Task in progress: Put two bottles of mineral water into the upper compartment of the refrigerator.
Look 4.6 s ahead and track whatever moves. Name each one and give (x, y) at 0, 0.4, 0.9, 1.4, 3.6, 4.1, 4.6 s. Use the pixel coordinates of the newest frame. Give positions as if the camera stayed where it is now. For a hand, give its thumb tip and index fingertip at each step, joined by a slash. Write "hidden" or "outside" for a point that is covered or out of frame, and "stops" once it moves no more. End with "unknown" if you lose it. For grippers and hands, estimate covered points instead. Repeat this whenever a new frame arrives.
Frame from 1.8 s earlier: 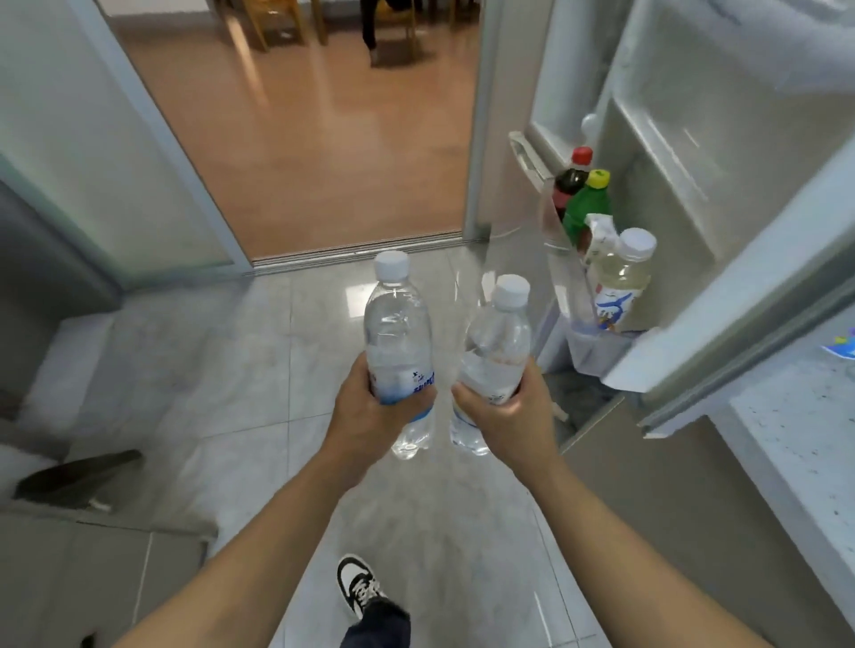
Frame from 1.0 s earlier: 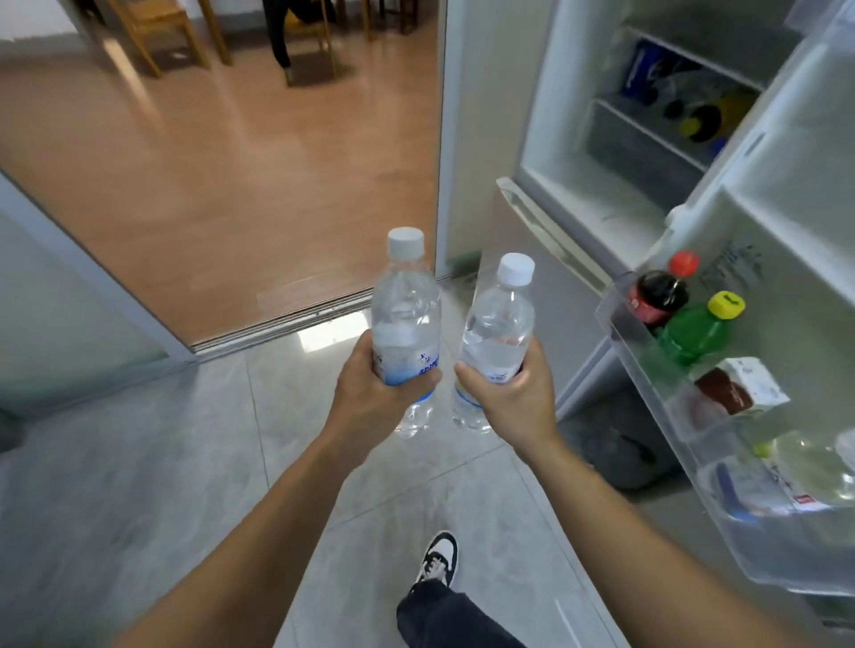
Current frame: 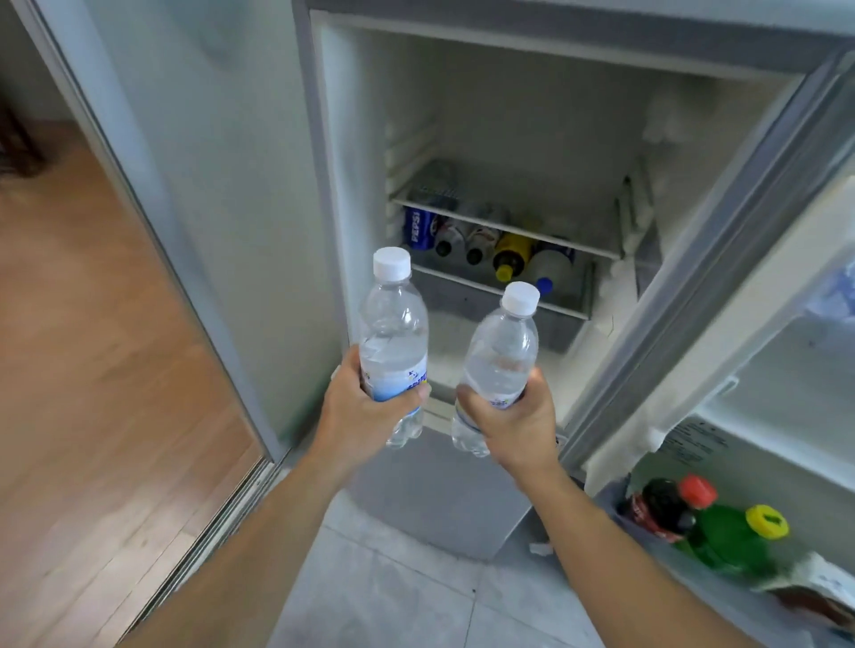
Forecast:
clear water bottle with white cap: (394, 347) (418, 198) (449, 122) (452, 121) (455, 99) (433, 105) (433, 105)
clear water bottle with white cap: (496, 367) (515, 236) (513, 140) (501, 136) (493, 103) (468, 112) (468, 112)
left hand: (426, 393)/(397, 355) (442, 251)/(420, 219) (466, 154)/(452, 127) (467, 167)/(445, 136) (460, 157)/(452, 147) (429, 178)/(434, 190) (430, 236)/(412, 263)
right hand: (462, 390)/(487, 375) (483, 259)/(506, 254) (488, 152)/(516, 138) (470, 157)/(506, 146) (486, 149)/(496, 153) (490, 168)/(486, 180) (489, 242)/(499, 277)

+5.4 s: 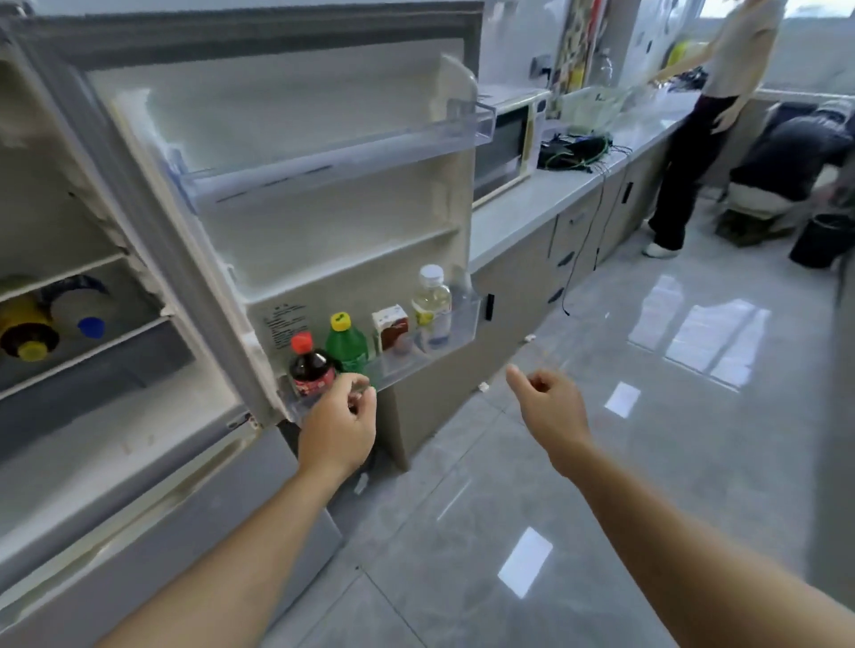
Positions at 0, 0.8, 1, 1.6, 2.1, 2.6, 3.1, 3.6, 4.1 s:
clear water bottle with white cap: hidden hidden hidden hidden (374, 229) (374, 229) (369, 226) (389, 235) (496, 234)
clear water bottle with white cap: hidden hidden hidden (397, 204) (397, 204) (397, 204) (391, 198) (406, 206) (478, 221)
left hand: (369, 389)/(369, 384) (449, 523)/(446, 538) (483, 475)/(479, 489) (479, 417)/(481, 428) (495, 336)/(497, 340) (439, 225)/(421, 232) (387, 226)/(361, 238) (396, 228)/(380, 240) (498, 228)/(481, 236)
right hand: (511, 367)/(533, 399) outside outside (615, 351)/(625, 357) (570, 317)/(579, 319) (458, 214)/(452, 210) (388, 206)/(391, 191) (403, 212)/(407, 197) (481, 214)/(466, 219)

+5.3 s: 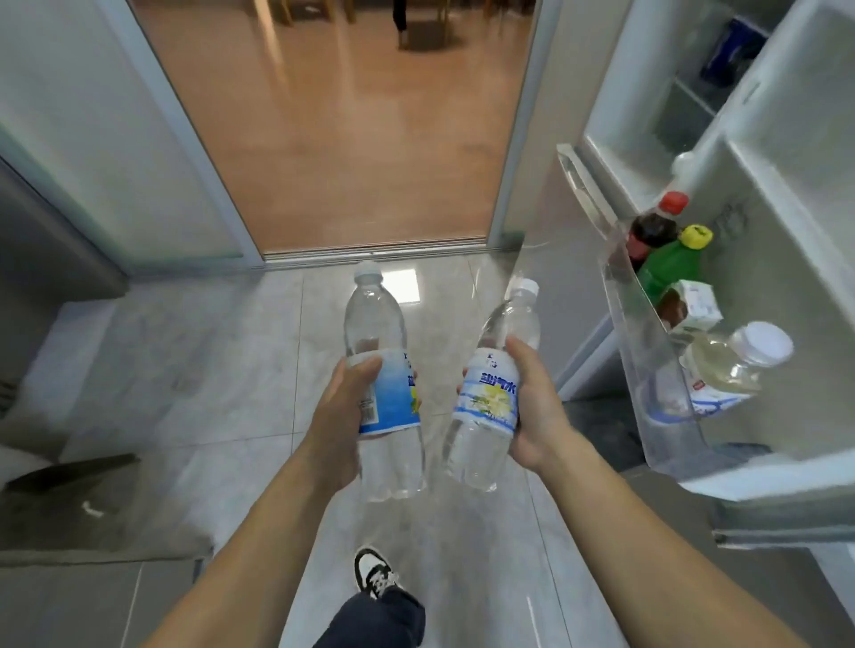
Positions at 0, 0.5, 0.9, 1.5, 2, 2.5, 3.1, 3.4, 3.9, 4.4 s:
clear water bottle with white cap: (382, 381) (352, 191) (422, 80) (547, 6) outside outside outside outside outside outside
clear water bottle with white cap: (493, 385) (433, 209) (483, 95) (588, 5) outside outside outside outside outside outside
left hand: (383, 358)/(397, 353) (363, 187)/(379, 202) (437, 94)/(435, 92) (557, 22)/(559, 24) outside outside outside outside outside outside
right hand: (494, 338)/(464, 361) (437, 205)/(445, 222) (481, 107)/(493, 122) (596, 33)/(613, 46) outside outside outside outside outside outside

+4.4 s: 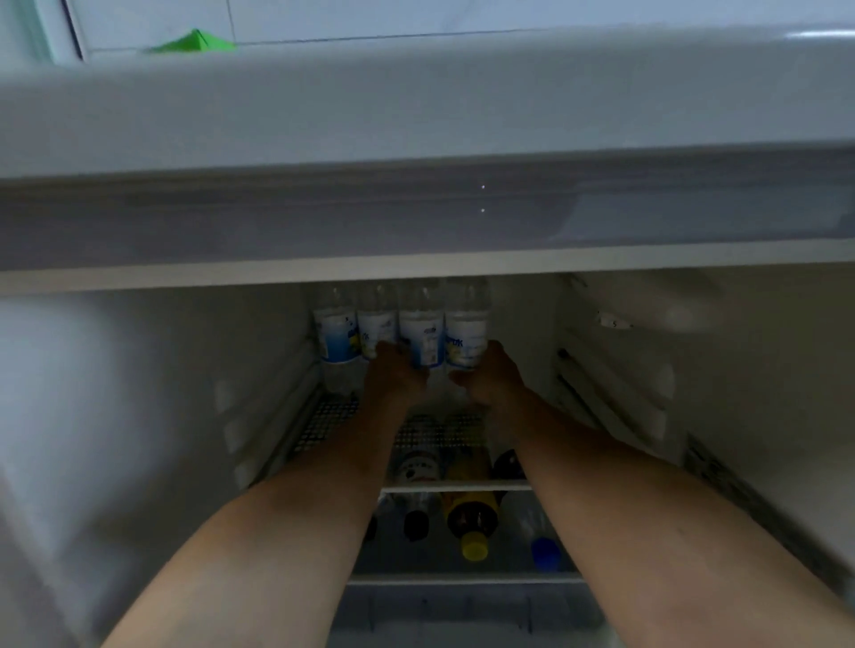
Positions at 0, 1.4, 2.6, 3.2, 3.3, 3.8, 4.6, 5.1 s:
left hand: (428, 366)/(394, 348) (340, 408)/(353, 412) outside unknown
right hand: (445, 371)/(469, 349) (395, 403)/(408, 386) outside unknown

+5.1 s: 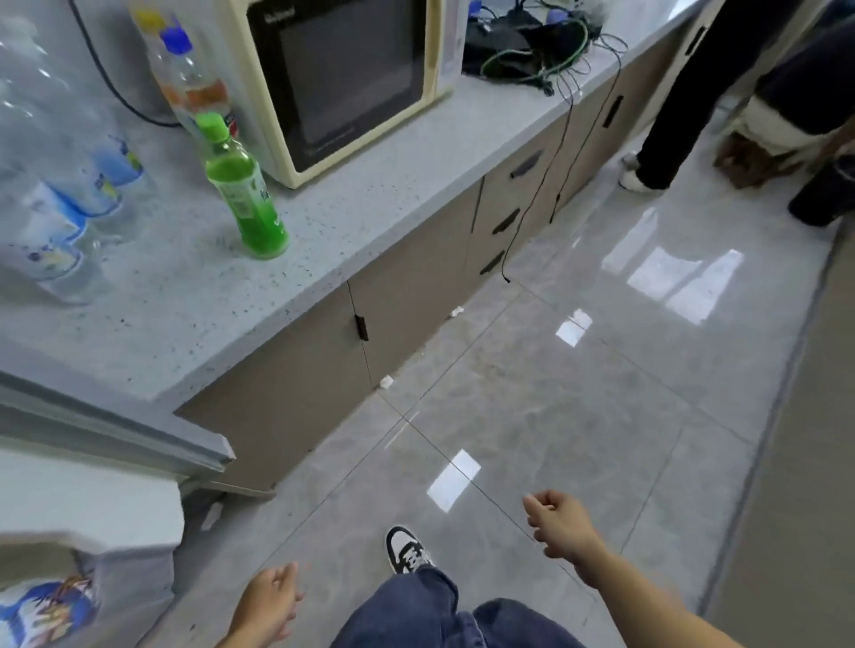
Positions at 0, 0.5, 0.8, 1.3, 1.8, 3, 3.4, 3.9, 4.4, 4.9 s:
clear water bottle with white cap: (37, 240) (37, 240) (37, 240) (37, 240) outside (88, 298) (80, 309) (104, 344) (266, 480) outside
clear water bottle with white cap: (70, 167) (70, 167) (70, 167) (70, 167) (70, 167) (142, 229) (139, 235) (172, 246) (257, 365) outside
left hand: (292, 563)/(296, 592) (318, 444)/(328, 453) (294, 408)/(311, 424) (154, 293)/(153, 299) outside (11, 198)/outside (111, 241)/(15, 258) (155, 273)/(84, 301) (300, 392)/(256, 431) outside
right hand: (526, 502)/(530, 519) (491, 406)/(503, 415) (441, 346)/(449, 355) (222, 276)/(224, 280) outside (53, 171)/(62, 146) (112, 238)/(104, 179) (168, 258)/(165, 227) (284, 370)/(244, 348) outside

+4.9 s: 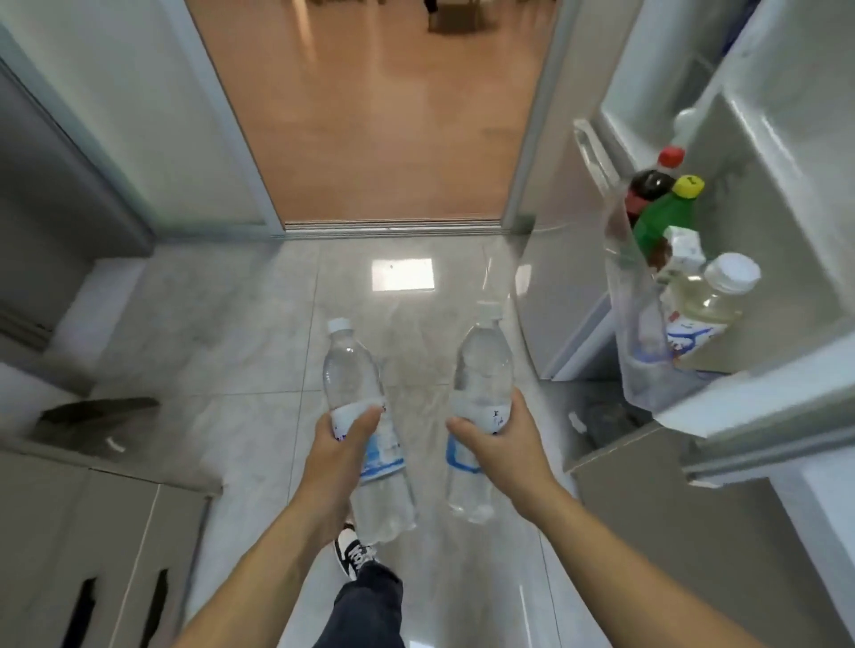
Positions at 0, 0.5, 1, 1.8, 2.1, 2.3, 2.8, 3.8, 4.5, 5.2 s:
clear water bottle with white cap: (366, 430) (242, 225) (310, 43) outside outside outside outside outside outside outside
clear water bottle with white cap: (478, 412) (373, 229) (412, 89) outside outside outside outside outside outside outside
left hand: (381, 408)/(367, 408) (241, 203)/(252, 215) (320, 41)/(322, 43) outside outside outside outside outside outside outside
right hand: (448, 423)/(474, 392) (328, 215)/(357, 209) (377, 55)/(404, 69) outside outside outside outside outside outside outside

